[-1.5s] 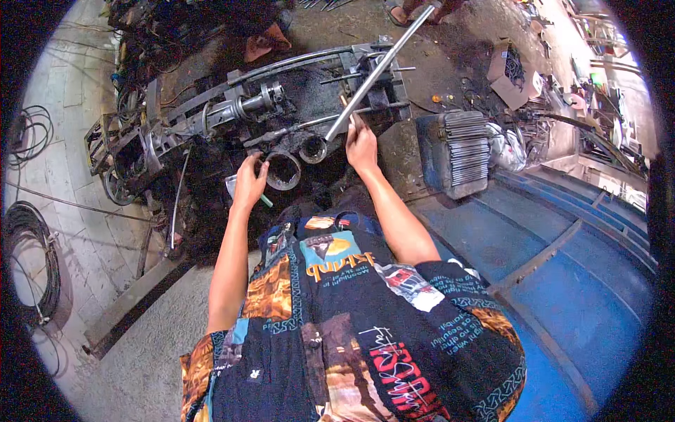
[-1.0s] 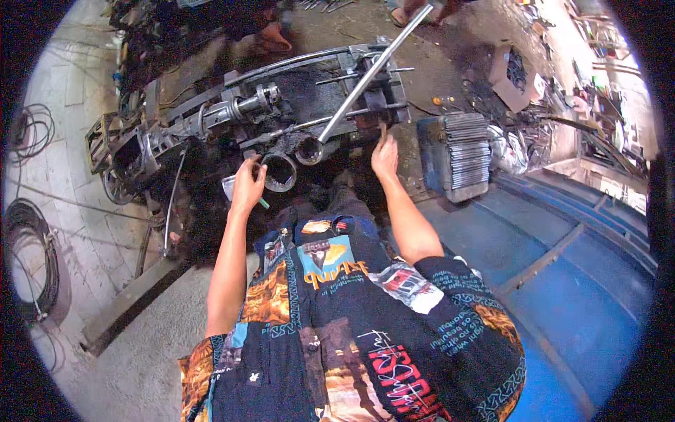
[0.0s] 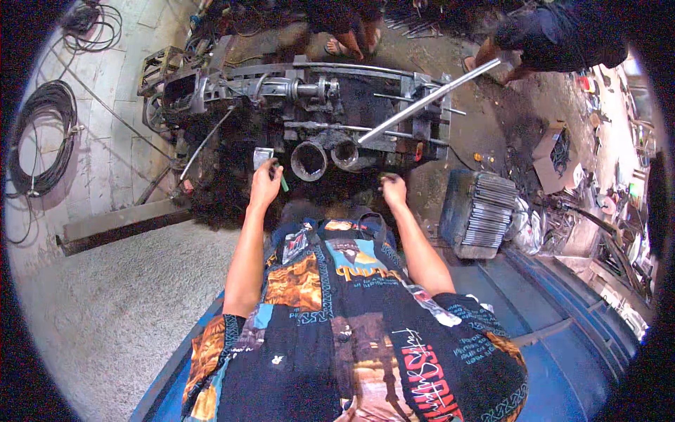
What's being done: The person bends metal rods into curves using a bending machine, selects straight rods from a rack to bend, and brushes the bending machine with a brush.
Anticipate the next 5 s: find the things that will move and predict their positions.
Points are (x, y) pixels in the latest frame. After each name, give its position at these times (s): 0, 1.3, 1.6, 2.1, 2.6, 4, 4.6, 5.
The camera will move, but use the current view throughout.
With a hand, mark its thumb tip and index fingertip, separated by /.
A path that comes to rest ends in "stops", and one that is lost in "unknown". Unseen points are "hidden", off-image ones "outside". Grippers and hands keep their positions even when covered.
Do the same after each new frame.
thin bent metal rod: (205, 141) (228, 157) (246, 156) (212, 145) (197, 137) (173, 133) (177, 128) (192, 125)
dark rag: hidden (222, 134) (216, 143) (161, 118) (183, 102) (181, 105) (181, 100) (184, 96)
metal handwheel: (154, 112) (154, 112) (154, 112) (155, 114) (174, 110) stops
left hand: (280, 167)/(274, 158) (233, 142)/(226, 129) (222, 143)/(216, 141) (157, 129)/(148, 128) (182, 110)/(173, 110) (181, 111)/(176, 113) (182, 104)/(177, 107) (185, 97)/(179, 102)
right hand: (382, 178)/(385, 177) (282, 171)/(283, 167) (295, 168)/(294, 164) (252, 139)/(249, 137) (231, 132)/(237, 129) (209, 121)/(205, 119) (204, 124)/(203, 121) (214, 113)/(222, 116)

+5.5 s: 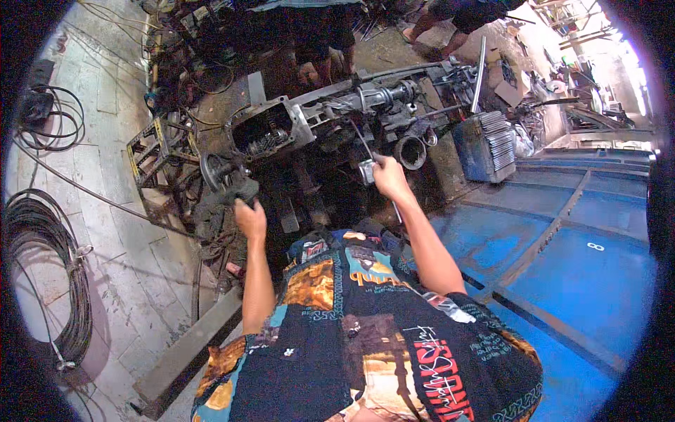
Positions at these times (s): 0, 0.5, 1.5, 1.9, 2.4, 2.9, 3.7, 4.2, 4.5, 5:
thin bent metal rod: (380, 169) (376, 157) (373, 156) (353, 163) stops
sliding clamp with long steel T-handle: (480, 74) (480, 74) (480, 74) (480, 74) (464, 74) (460, 75) (453, 79) (446, 89) (446, 90) (437, 94)
dark rag: (244, 191) (263, 186) (261, 189) hidden hidden hidden hidden hidden hidden hidden
green switch lever: (389, 181) (389, 181) (389, 181) (389, 181) (371, 185) (381, 177) (386, 175) stops
left hand: (252, 199)/(236, 199) (279, 186)/(263, 194) (272, 183)/(252, 191) (345, 194)/(334, 193) (375, 187)/(362, 191) (377, 171)/(376, 173) (371, 91)/(360, 91) (355, 81)/(347, 83) (356, 81)/(349, 78) (360, 81)/(352, 77)
right hand: (373, 164)/(371, 157) (374, 157)/(373, 150) (370, 130)/(366, 140) (452, 108)/(448, 105) (449, 72)/(447, 65) (447, 72)/(446, 67) (465, 94)/(462, 92) (449, 68)/(439, 66) (440, 70)/(430, 71) (429, 74)/(421, 77)

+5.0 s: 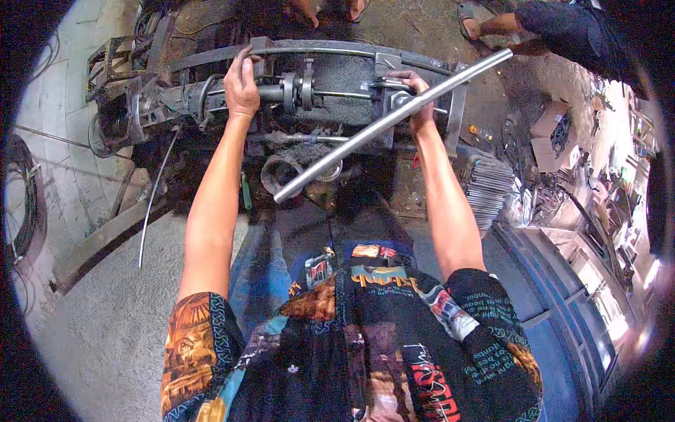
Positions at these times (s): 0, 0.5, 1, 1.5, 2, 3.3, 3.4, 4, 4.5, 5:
sliding clamp with long steel T-handle: (399, 116) (402, 125) (397, 119) (392, 109) (393, 101) stops
green switch lever: (247, 193) (247, 193) (247, 193) (247, 188) (247, 184) (248, 182) (251, 183) stops
left hand: (246, 59)/(249, 47) (248, 63)/(250, 46) (249, 59)/(249, 45) (251, 88)/(239, 77) (254, 186)/(243, 181) (257, 190)/(249, 183) (259, 190)/(250, 181) (262, 187)/(253, 173) stops
right hand: (406, 80)/(391, 77) (409, 85)/(391, 82) (403, 81)/(389, 76) (410, 133)/(416, 131) (381, 65)/(392, 63) (385, 64)/(397, 64) (387, 63)/(399, 61) (390, 63)/(405, 58) (392, 64)/(406, 60) (392, 63)/(405, 52)

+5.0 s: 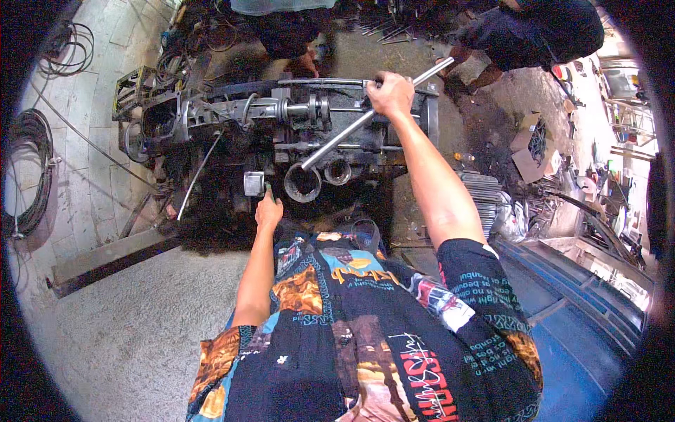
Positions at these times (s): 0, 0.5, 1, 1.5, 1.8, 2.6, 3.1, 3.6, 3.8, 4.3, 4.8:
right hand: (371, 82)/(379, 76) (371, 82)/(379, 77) (371, 82)/(379, 77) (371, 82)/(379, 77) (371, 83)/(379, 77) (372, 82)/(379, 76) (370, 82)/(378, 78) (370, 82)/(377, 78) (371, 83)/(377, 79) (343, 110)/(355, 92) (374, 91)/(379, 77)

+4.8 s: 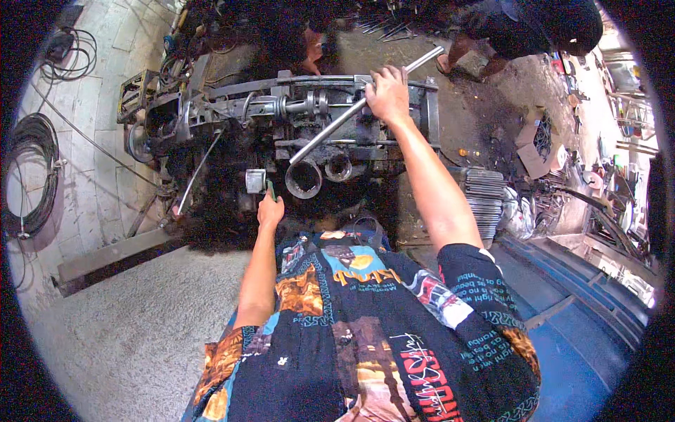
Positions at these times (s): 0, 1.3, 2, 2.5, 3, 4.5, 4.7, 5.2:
left hand: (279, 198)/(270, 189) (281, 197)/(270, 187) (281, 198)/(270, 186) (281, 197)/(269, 186) (280, 198)/(270, 188) (275, 195)/(269, 190) (275, 195)/(269, 191) (278, 202)/(276, 206)

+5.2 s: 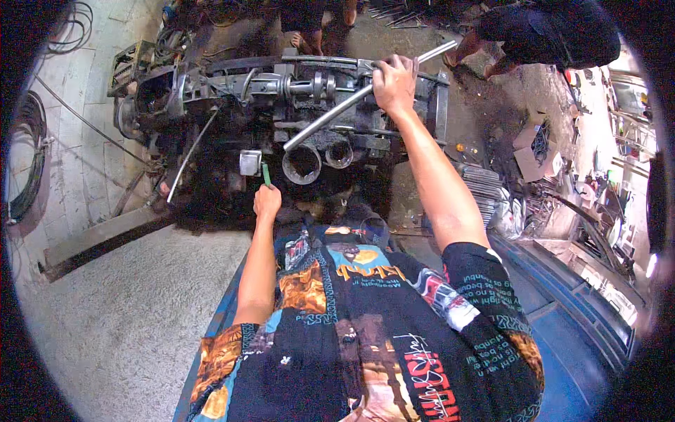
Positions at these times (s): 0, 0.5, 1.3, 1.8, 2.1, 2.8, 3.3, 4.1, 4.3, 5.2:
thin bent metal rod: (189, 154) (189, 154) (189, 154) (197, 161) (198, 153) (204, 149) (152, 148) (157, 127) (167, 124) (166, 79)
dark rag: hidden hidden hidden hidden hidden (172, 133) (127, 112) (140, 106) (141, 105) (145, 103)
metal handwheel: (127, 117) (127, 117) (127, 117) (127, 117) (127, 117) (127, 117) (129, 119) (141, 111) stops
left hand: (272, 185)/(269, 190) (271, 189)/(262, 186) (192, 171)/(186, 163) (180, 181)/(174, 175) (177, 164)/(172, 155) (180, 150)/(179, 139) (130, 118)/(124, 115) (144, 118)/(138, 119) (143, 114)/(138, 115) (143, 101)/(137, 106)
right hand: (375, 72)/(379, 65) (374, 66)/(379, 60) (212, 133)/(212, 144) (205, 141)/(203, 135) (212, 147)/(209, 140) (225, 152)/(223, 156) (168, 142)/(168, 145) (176, 121)/(172, 120) (181, 122)/(190, 127) (189, 76)/(194, 73)

